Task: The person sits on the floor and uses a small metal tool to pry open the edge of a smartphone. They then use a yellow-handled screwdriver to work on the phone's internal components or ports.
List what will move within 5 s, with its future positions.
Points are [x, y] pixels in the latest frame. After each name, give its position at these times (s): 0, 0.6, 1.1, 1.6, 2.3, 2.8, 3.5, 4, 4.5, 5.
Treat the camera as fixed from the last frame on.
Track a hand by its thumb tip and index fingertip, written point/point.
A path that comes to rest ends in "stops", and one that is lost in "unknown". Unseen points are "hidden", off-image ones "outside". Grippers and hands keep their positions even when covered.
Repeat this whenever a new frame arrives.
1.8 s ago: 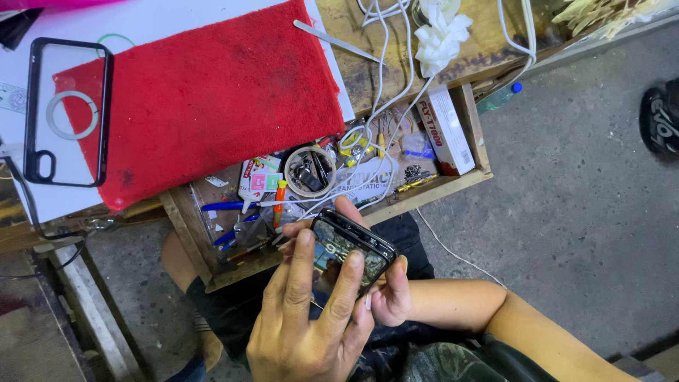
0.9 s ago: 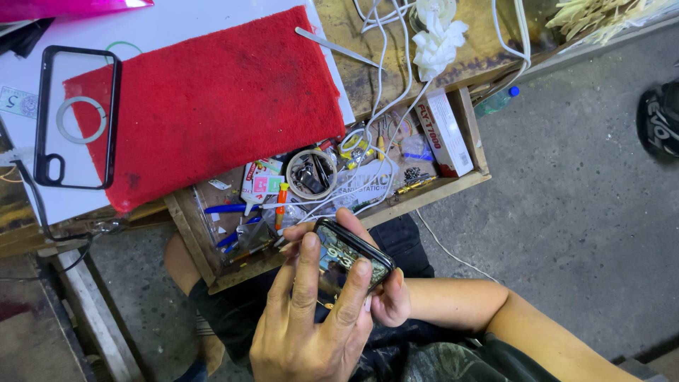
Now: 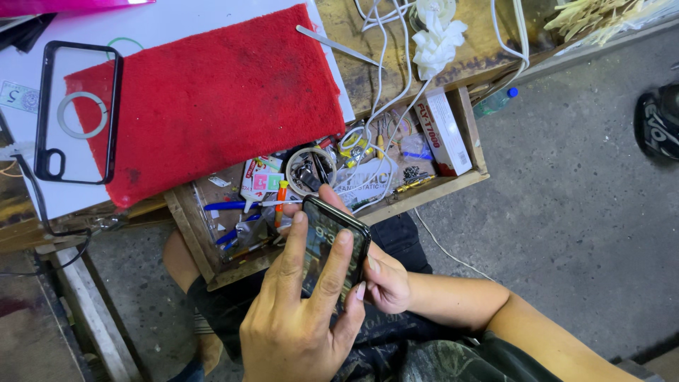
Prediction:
black smartphone: [332, 250] [337, 246] [339, 249] [342, 245] [321, 249] [312, 276] [324, 293] [326, 291] [315, 276] [320, 284]
left hand: [359, 287]/[347, 233] [358, 289]/[358, 246] [355, 297]/[363, 252] [362, 285]/[367, 245] [354, 279]/[342, 226] [274, 260]/[244, 239] [309, 306]/[299, 287] [305, 308]/[301, 285] [288, 280]/[289, 270] [292, 282]/[293, 275]
right hand: [375, 261]/[324, 191] [390, 257]/[333, 199] [391, 265]/[338, 206] [392, 257]/[338, 199] [358, 249]/[314, 192] [344, 250]/[332, 234] [347, 280]/[341, 279] [350, 277]/[344, 276] [337, 258]/[328, 261] [344, 248]/[335, 254]

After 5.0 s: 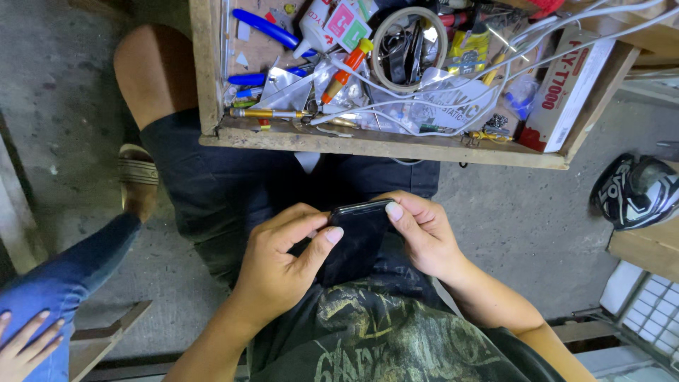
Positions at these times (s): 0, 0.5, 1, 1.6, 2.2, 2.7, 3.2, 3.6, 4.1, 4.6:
black smartphone: [354, 240] [351, 241] [344, 226] [348, 275] [348, 277] [356, 258] [335, 230] [320, 244] [356, 267] [371, 268]
left hand: [339, 229]/[336, 218] [332, 226]/[326, 219] [310, 214]/[309, 216] [353, 287]/[354, 256] [356, 280]/[354, 263] [329, 267]/[332, 254] [335, 257]/[332, 234] [342, 268]/[342, 253] [366, 276]/[362, 253] [368, 278]/[357, 267]
right hand: [392, 208]/[370, 208] [385, 221]/[363, 218] [378, 204]/[351, 204] [386, 273]/[368, 264] [378, 281]/[364, 267] [396, 257]/[385, 241] [376, 230]/[355, 182] [376, 244]/[359, 229] [397, 270]/[378, 256] [390, 266]/[375, 257]

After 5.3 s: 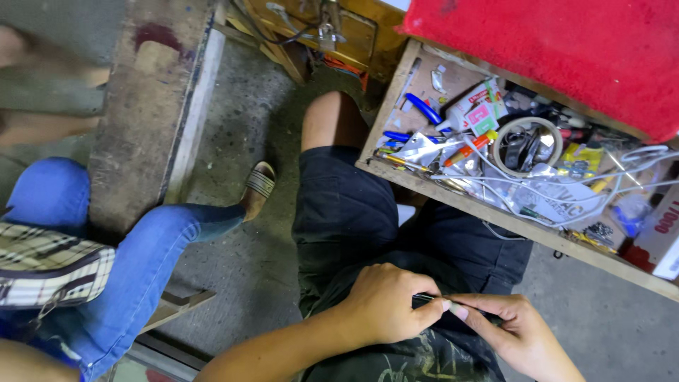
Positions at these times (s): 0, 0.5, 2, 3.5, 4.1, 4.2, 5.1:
black smartphone: [440, 303] [436, 301] hidden [450, 289] [458, 261] [457, 271] [438, 279]
left hand: [445, 307]/[435, 299] [446, 306]/[431, 300] [452, 294]/[446, 284] [438, 280]/[436, 277] [446, 279]/[441, 269] [447, 290]/[443, 279] [433, 289]/[436, 262]
right hand: [462, 314]/[449, 300] [457, 310]/[445, 298] [469, 314]/[460, 300] [475, 308]/[461, 294] [498, 254]/[481, 264] [493, 265]/[468, 255] [473, 293]/[452, 281]

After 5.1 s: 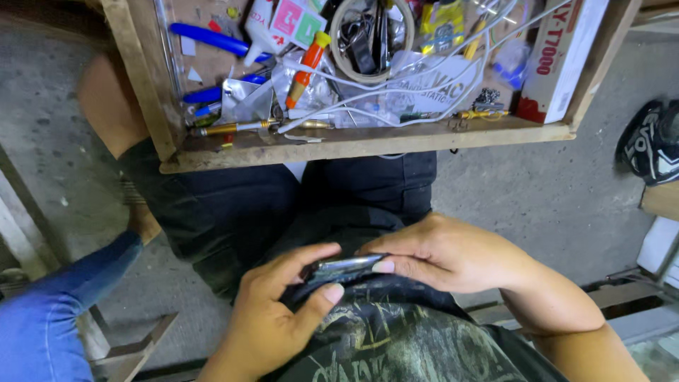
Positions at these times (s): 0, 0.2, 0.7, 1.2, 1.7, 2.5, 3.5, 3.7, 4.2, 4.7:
black smartphone: [342, 270] [339, 282] [344, 275] [352, 266] [348, 269] [371, 263] [352, 253] [347, 260] [345, 263] [334, 260]
left hand: [338, 289]/[333, 249] [347, 290]/[345, 265] [347, 279]/[346, 263] [340, 285]/[337, 266] [335, 284]/[331, 258] [355, 268]/[349, 261] [328, 274]/[329, 245] [335, 259]/[322, 247] [326, 259]/[314, 255] [329, 251]/[315, 246]
right hand: [385, 268]/[362, 257] [376, 286]/[358, 275] [372, 275]/[353, 266] [373, 269]/[357, 260] [387, 266]/[369, 257] [401, 264]/[380, 253] [388, 231]/[364, 225] [375, 245]/[352, 239] [373, 251]/[344, 242] [371, 249]/[342, 245]

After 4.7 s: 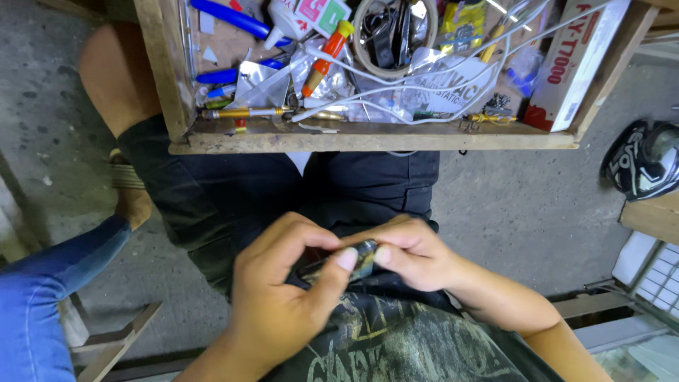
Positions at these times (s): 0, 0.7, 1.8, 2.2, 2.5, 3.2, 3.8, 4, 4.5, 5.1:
black smartphone: [345, 261] [346, 279] [346, 271] [351, 269] [350, 271] [354, 276] [359, 276] [352, 279] stops
left hand: [343, 251]/[330, 245] [349, 283]/[338, 272] [325, 274]/[324, 269] [323, 281]/[325, 264] [325, 280]/[326, 267] [338, 284]/[331, 276] [343, 280]/[330, 278] [336, 286]/[324, 279] [332, 283]/[319, 275] [338, 286]/[331, 275]
right hand: [380, 252]/[348, 247] [373, 288]/[364, 276] [382, 267]/[372, 263] [385, 260]/[373, 261] [387, 260]/[374, 260] [387, 274]/[372, 266] [389, 276]/[367, 270] [386, 278]/[364, 272] stops

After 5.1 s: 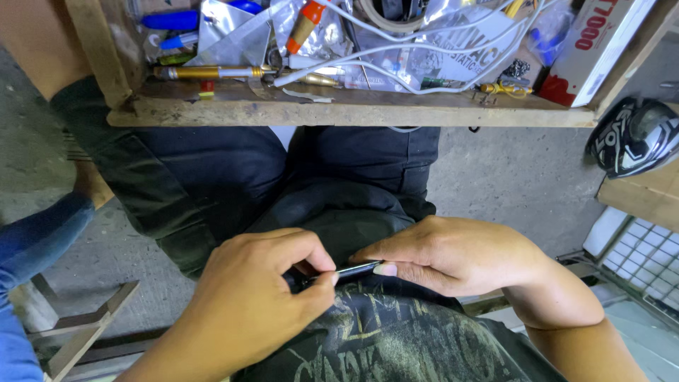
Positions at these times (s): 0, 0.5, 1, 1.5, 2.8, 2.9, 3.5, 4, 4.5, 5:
black smartphone: [348, 273] [353, 268] [359, 264] [366, 252] [348, 256] [353, 259] [360, 209] [336, 210] [331, 213] [343, 206]
left hand: [333, 280]/[325, 268] [346, 275]/[335, 262] [341, 285]/[330, 277] [335, 291]/[330, 279] [339, 313]/[354, 262] [324, 310]/[339, 258] [331, 263]/[329, 234] [289, 237]/[285, 193] [282, 235]/[281, 192] [302, 254]/[275, 189]
right hand: [387, 275]/[360, 267] [385, 272]/[360, 266] [382, 268]/[359, 264] [384, 261]/[370, 260] [376, 260]/[362, 254] [378, 259]/[361, 249] [404, 193]/[379, 201] [360, 178]/[324, 176] [364, 182]/[321, 179] [376, 180]/[347, 164]

